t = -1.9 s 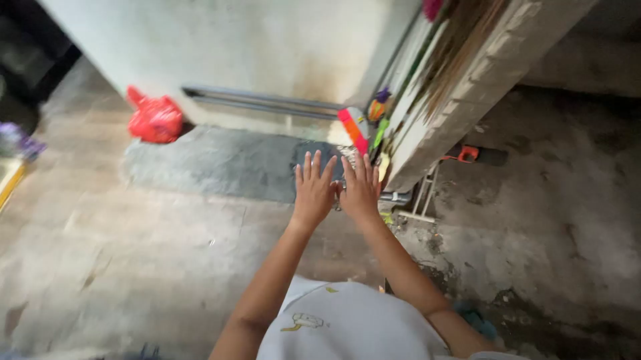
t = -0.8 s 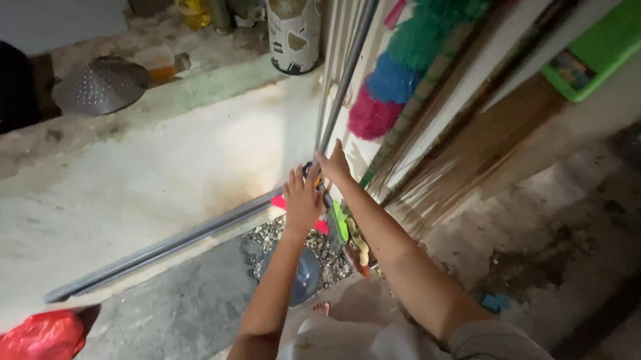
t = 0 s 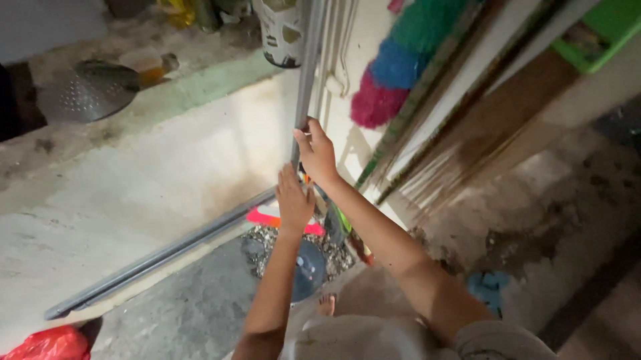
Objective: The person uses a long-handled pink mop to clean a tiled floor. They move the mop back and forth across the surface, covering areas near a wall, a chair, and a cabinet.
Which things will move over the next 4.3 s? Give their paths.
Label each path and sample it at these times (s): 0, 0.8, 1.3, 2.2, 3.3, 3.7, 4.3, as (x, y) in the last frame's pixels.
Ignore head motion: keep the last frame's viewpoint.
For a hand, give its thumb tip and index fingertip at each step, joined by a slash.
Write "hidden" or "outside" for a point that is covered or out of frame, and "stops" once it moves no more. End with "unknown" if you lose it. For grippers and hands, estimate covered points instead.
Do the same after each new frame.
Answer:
long-handled pink mop: (301, 115) (416, 245) outside outside outside outside hidden
left hand: (312, 189)/(290, 165) (403, 246)/(410, 234) (520, 346)/(528, 342) outside outside outside unknown
right hand: (298, 130)/(301, 122) (476, 257)/(485, 248) outside outside unknown

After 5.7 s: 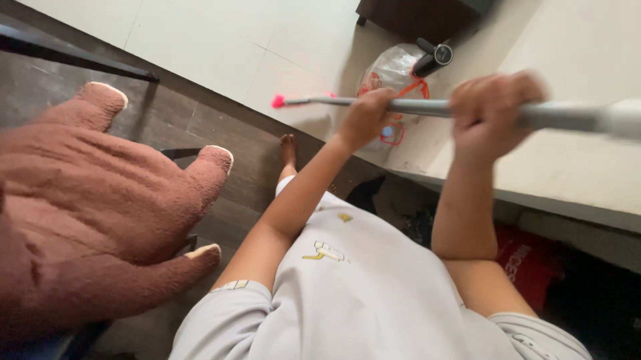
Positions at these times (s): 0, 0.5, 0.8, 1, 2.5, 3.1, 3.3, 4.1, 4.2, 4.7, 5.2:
long-handled pink mop: (399, 105) (368, 81) (355, 70) (344, 65) (417, 14) (401, 37) (389, 29) (373, 40) (365, 34) (433, 26) (382, 32)
left hand: (387, 112)/(394, 100) (363, 100)/(369, 85) (354, 88)/(357, 79) (346, 76)/(347, 72) (397, 48)/(398, 42) (393, 58)/(383, 63) (385, 45)/(379, 54) (365, 64)/(362, 62) (365, 51)/(351, 55) (427, 53)/(412, 62) (377, 45)/(364, 53)
right hand: (500, 90)/(482, 112) (406, 49)/(406, 75) (387, 50)/(383, 74) (365, 59)/(362, 86) outside/(522, 5) outside/(467, 18) outside/(446, 24) (431, 1)/(424, 35) (412, 5)/(406, 37) outside (443, 1)/(437, 31)

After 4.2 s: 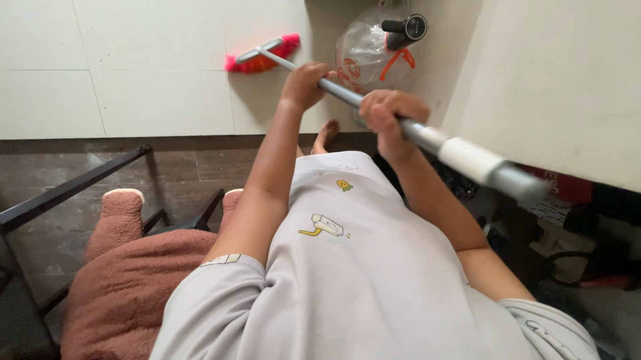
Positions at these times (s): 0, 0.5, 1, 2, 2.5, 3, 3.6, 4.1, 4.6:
long-handled pink mop: (333, 88) (403, 67) (348, 72) (315, 58) (335, 31) (304, 35) outside outside outside
left hand: (334, 73)/(322, 83) (402, 61)/(389, 73) (344, 58)/(333, 70) (315, 44)/(313, 59) (335, 34)/(331, 38) (305, 21)/(296, 33) outside outside outside
right hand: (379, 107)/(383, 125) (561, 12)/(552, 44) (408, 78)/(411, 96) (367, 33)/(385, 39) outside (340, 58)/(363, 67) outside outside outside

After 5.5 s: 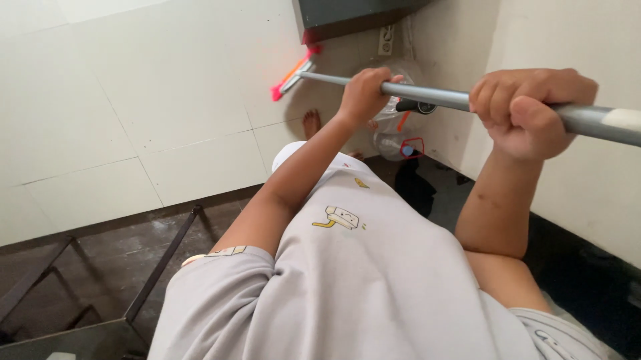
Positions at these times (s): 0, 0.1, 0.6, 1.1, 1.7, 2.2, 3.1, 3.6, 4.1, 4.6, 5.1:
long-handled pink mop: (395, 89) (391, 91) (326, 92) (336, 110) (297, 103) (282, 117) (249, 121) (250, 155) (226, 145) (225, 142) (211, 123)
left hand: (398, 79)/(382, 90) (397, 79)/(382, 91) (333, 71)/(324, 81) (342, 99)/(338, 99) (299, 87)/(304, 85) (289, 97)/(286, 94) (252, 79)/(250, 84) (258, 139)/(260, 135) (242, 102)/(245, 104) (246, 116)/(243, 126) (233, 93)/(232, 98)
right hand: (508, 106)/(521, 120) (488, 101)/(505, 117) (358, 122)/(379, 140) (458, 106)/(456, 102) (312, 121)/(347, 121) (336, 94)/(366, 83) (246, 187)/(283, 169) (236, 122)/(269, 123) (200, 211)/(234, 205) (218, 110)/(258, 110) (169, 142)/(214, 139)

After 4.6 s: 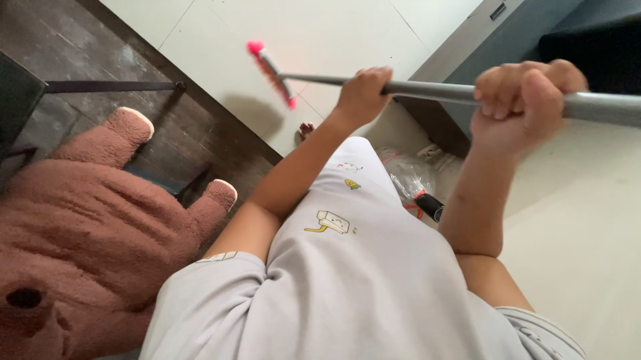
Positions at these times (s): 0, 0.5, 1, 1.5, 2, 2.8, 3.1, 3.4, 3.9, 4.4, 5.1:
long-handled pink mop: (395, 88) (393, 66) (439, 15) (373, 17) outside outside outside outside outside outside outside
left hand: (389, 89)/(380, 92) (390, 67)/(386, 68) (424, 27)/(422, 36) (369, 34)/(364, 39) outside (302, 24)/(301, 27) outside outside (263, 10)/(263, 10) outside outside
right hand: (520, 80)/(527, 108) (440, 49)/(456, 85) outside/(588, 3) outside outside outside outside outside outside outside outside

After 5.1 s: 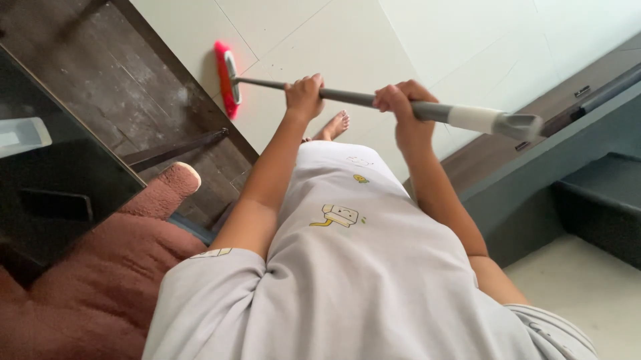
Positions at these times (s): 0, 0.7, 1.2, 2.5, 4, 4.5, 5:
long-handled pink mop: (330, 94) (423, 49) (304, 39) (282, 34) outside outside outside
left hand: (317, 94)/(321, 89) (407, 52)/(411, 54) (298, 54)/(301, 54) (288, 52)/(290, 53) outside outside outside
right hand: (388, 85)/(391, 109) (485, 54)/(493, 86) (354, 2)/(360, 30) outside/(321, 26) outside outside outside

